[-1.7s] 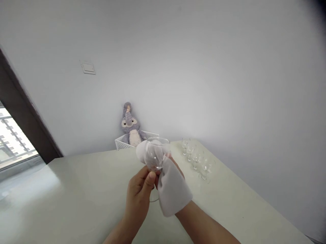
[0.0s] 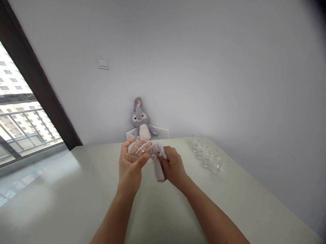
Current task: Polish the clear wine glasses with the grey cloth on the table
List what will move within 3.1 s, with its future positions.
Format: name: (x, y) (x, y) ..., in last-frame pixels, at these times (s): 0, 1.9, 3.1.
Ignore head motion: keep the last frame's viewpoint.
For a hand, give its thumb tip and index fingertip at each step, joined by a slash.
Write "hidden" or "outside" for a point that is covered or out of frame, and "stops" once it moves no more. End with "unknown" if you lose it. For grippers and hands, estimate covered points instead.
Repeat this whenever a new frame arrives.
grey cloth: (159, 163) (156, 179) (188, 210)
clear wine glass: (141, 149) (208, 172) (229, 179)
left hand: (147, 152)/(136, 140) (193, 186)/(185, 158) (181, 201)/(179, 196)
right hand: (161, 156)/(159, 160) (199, 183)/(205, 193) (222, 212)/(214, 188)

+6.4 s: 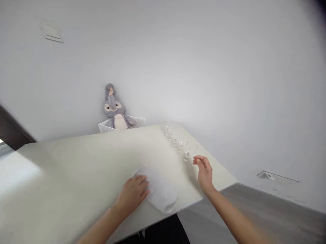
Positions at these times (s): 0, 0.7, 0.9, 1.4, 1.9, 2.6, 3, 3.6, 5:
grey cloth: (157, 188) (137, 194) (140, 193) (136, 196) stops
clear wine glass: (189, 152) (182, 149) (167, 149) (125, 146) (117, 144) (103, 141) stops
clear wine glass: (176, 140) (176, 140) (176, 140) (176, 140) (176, 140) (176, 140) (172, 136) (122, 153) (86, 155)
clear wine glass: (172, 136) (172, 136) (172, 136) (172, 136) (172, 136) (172, 136) (172, 136) (172, 136) (147, 145)
left hand: (146, 190)/(149, 186) (125, 196)/(125, 196) (130, 185)/(132, 184) (129, 183)/(133, 181) (129, 183)/(133, 182) (129, 182)/(133, 180) (132, 180)/(135, 177) (127, 159)/(126, 155) (119, 166)/(119, 156)
right hand: (196, 163)/(193, 160) (178, 157)/(176, 148) (161, 157)/(161, 146) (121, 157)/(123, 145) unknown

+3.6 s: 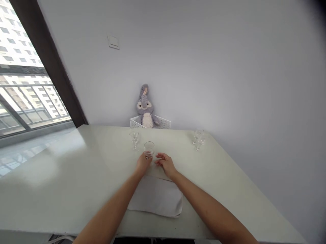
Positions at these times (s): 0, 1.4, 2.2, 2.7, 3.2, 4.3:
clear wine glass: (149, 150) (126, 148) stops
clear wine glass: (198, 141) (174, 149) (144, 152) (134, 155) (129, 152) (122, 162)
clear wine glass: (197, 136) (197, 136) (181, 136) (147, 136) (139, 137) (130, 146)
left hand: (152, 157)/(151, 153) (145, 161)/(146, 152) (146, 158)/(146, 155) (138, 162)/(138, 160) (134, 160)/(134, 158) (106, 160)/(99, 157)
right hand: (159, 162)/(157, 155) (176, 154)/(176, 147) (179, 138)/(178, 137) (145, 143)/(145, 142) (139, 143)/(138, 143) (138, 175)/(133, 171)

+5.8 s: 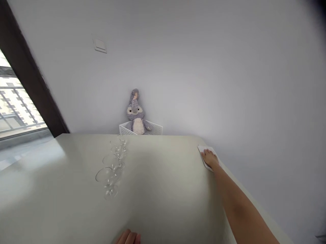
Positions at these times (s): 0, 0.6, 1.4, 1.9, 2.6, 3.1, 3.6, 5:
grey cloth: (206, 156) (158, 170) (169, 192) (160, 184) (159, 187) stops
clear wine glass: (106, 180) (106, 180) (113, 179) (153, 163) (158, 170) (159, 171) (158, 171) (157, 173)
right hand: (202, 153)/(203, 151) (155, 170)/(157, 163) (173, 190)/(163, 190) (164, 171)/(160, 161) (162, 178)/(158, 173) (164, 175)/(160, 171) (161, 178)/(157, 178) (158, 182)/(156, 181)

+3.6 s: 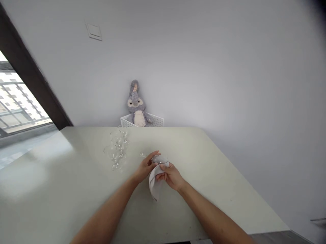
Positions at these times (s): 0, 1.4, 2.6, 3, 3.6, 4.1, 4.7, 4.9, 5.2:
grey cloth: (156, 176) (157, 175) (163, 157) (169, 156) (171, 154) (153, 163) (153, 175) (156, 179) (156, 179)
clear wine glass: (157, 160) (156, 162) (160, 159) (167, 160) (170, 157) (144, 157) (146, 158) (151, 158) (162, 142)
left hand: (157, 162)/(158, 153) (157, 160)/(159, 155) (153, 164)/(152, 168) (161, 166)/(160, 162) (165, 165)/(164, 158) (144, 150)/(143, 150) (152, 162)/(141, 150) (157, 163)/(146, 151) (158, 161)/(149, 148)
right hand: (160, 166)/(156, 166) (157, 170)/(155, 169) (162, 169)/(157, 160) (178, 151)/(173, 152) (166, 158)/(166, 155) (156, 173)/(149, 165) (160, 163)/(158, 157) (157, 159)/(156, 158) (167, 147)/(168, 148)

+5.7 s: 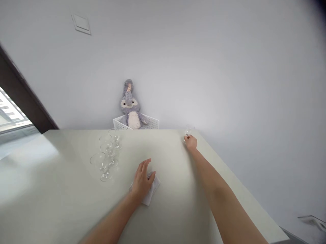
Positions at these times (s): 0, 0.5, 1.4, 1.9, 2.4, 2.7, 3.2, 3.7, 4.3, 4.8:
grey cloth: (150, 190) (150, 190) (160, 187) (164, 181) (151, 186) (153, 186) (152, 183) (152, 182) (155, 183) (151, 188)
clear wine glass: (100, 165) (100, 165) (105, 165) (114, 162) (144, 160) (149, 165) (151, 171) (151, 171) (152, 167) (152, 168)
left hand: (152, 172)/(151, 160) (148, 168)/(146, 160) (93, 176)/(102, 175) (104, 163)/(109, 163) (146, 160)/(144, 156) (151, 167)/(149, 160) (148, 166)/(153, 162) (148, 165)/(153, 162) (153, 172)/(153, 160) (153, 172)/(153, 160)
right hand: (186, 137)/(187, 139) (183, 140)/(183, 141) (162, 165)/(165, 167) (171, 163)/(173, 163) (152, 172)/(150, 164) (153, 173)/(151, 171) (151, 183)/(152, 182) (153, 177)/(152, 179) (159, 168)/(155, 174) (156, 173)/(152, 175)

